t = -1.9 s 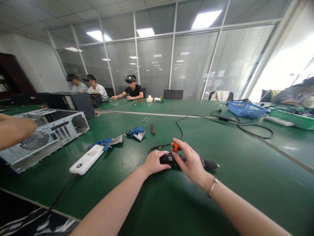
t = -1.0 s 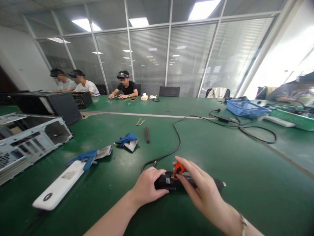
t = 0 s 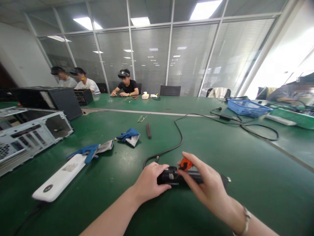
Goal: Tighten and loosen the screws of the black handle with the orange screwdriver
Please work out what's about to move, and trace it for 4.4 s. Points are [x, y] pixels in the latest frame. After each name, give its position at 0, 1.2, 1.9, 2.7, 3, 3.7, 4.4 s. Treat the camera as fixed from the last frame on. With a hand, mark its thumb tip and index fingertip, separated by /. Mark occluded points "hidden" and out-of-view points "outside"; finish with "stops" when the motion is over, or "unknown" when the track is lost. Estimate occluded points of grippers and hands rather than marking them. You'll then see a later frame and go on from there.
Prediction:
orange and black screwdriver: [184, 165] [207, 186] [194, 170] [187, 183] [187, 180] [185, 181] [181, 184]
black corded electric screwdriver: [191, 177] [192, 186] stops
black handle cover: [173, 175] [179, 184] [179, 184] [172, 182] [173, 183] [173, 184] [173, 186]
right hand: [185, 174]/[183, 157] [190, 183]/[204, 148] [181, 173]/[191, 155] [184, 188]/[181, 170] [188, 190]/[184, 168] [185, 189]/[184, 170] [185, 193]/[178, 174]

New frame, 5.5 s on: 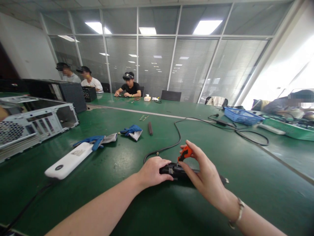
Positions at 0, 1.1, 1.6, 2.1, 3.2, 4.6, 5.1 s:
orange and black screwdriver: [184, 154] [185, 154] [187, 154] [189, 152] [170, 155] [171, 158] [170, 160]
black corded electric screwdriver: [190, 174] [187, 173] [190, 178] [193, 177] hidden [204, 181] [203, 180]
black handle cover: [175, 170] [175, 169] [179, 175] [180, 174] hidden [172, 175] [171, 174]
left hand: [175, 182]/[174, 164] [169, 182]/[172, 162] [175, 189]/[177, 168] [173, 186]/[178, 167] unknown
right hand: [185, 161]/[186, 143] [187, 160]/[186, 144] [188, 161]/[190, 144] [189, 161]/[191, 141] [171, 164]/[169, 148] [174, 166]/[169, 151] [172, 167]/[169, 151]

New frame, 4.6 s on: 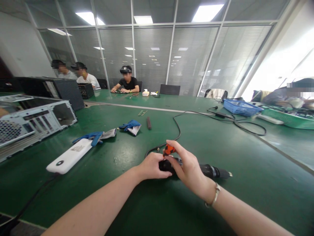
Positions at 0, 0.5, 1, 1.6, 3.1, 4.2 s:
orange and black screwdriver: [168, 150] [166, 152] [171, 150] [184, 144] [183, 142] [185, 143]
black corded electric screwdriver: [200, 170] [199, 169] [203, 169] [186, 164] [188, 165] [190, 165]
black handle cover: [170, 166] [168, 165] [171, 165] [174, 162] [176, 163] [177, 162]
left hand: [171, 175]/[172, 167] [171, 174]/[172, 168] [172, 175]/[173, 165] [171, 173]/[173, 157] stops
right hand: [170, 157]/[166, 143] [169, 159]/[165, 143] [173, 156]/[171, 143] [184, 150]/[183, 134] [182, 148]/[181, 131] [185, 147]/[180, 129]

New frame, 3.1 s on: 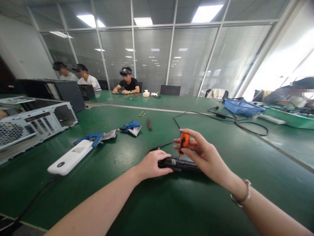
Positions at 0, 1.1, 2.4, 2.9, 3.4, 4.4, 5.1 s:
orange and black screwdriver: [184, 143] [186, 144] [186, 145] [185, 144] [185, 144] [168, 199] [169, 210]
right hand: [183, 149]/[181, 132] [186, 148]/[181, 130] [185, 150]/[180, 135] [185, 151]/[181, 134] [185, 152]/[179, 133] [173, 212]/[157, 196] [199, 169]/[195, 156]

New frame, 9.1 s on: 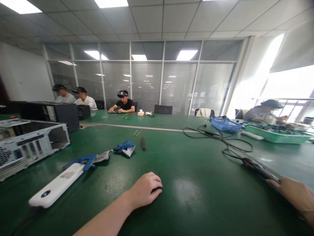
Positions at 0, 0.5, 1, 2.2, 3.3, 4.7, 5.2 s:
black corded electric screwdriver: hidden [265, 171] [259, 168] [260, 168] [281, 184] [281, 184] [264, 177]
black handle cover: hidden [260, 166] [255, 165] [256, 166] [245, 171] [174, 191] [174, 192]
left hand: [162, 192]/[165, 190] [162, 189]/[166, 189] [163, 189]/[167, 189] [162, 190]/[166, 190] [161, 190]/[165, 191] [164, 199]/[164, 184] [163, 201]/[163, 186]

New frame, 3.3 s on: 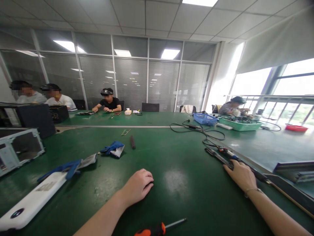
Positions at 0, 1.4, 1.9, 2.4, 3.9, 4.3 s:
black corded electric screwdriver: [239, 161] [239, 161] [232, 159] [185, 158] [170, 169] [169, 169]
black handle cover: [219, 157] [164, 183] [164, 184] [163, 184] [160, 167] [159, 166]
left hand: [152, 185]/[155, 184] [155, 192]/[155, 179] [155, 194]/[154, 181] [155, 194]/[154, 180] [148, 178]/[149, 160] [148, 176]/[150, 161]
right hand: [225, 164]/[230, 161] [212, 155]/[214, 152] [235, 163]/[235, 161] [192, 163]/[187, 155] [173, 172]/[169, 162] [172, 171]/[168, 162]

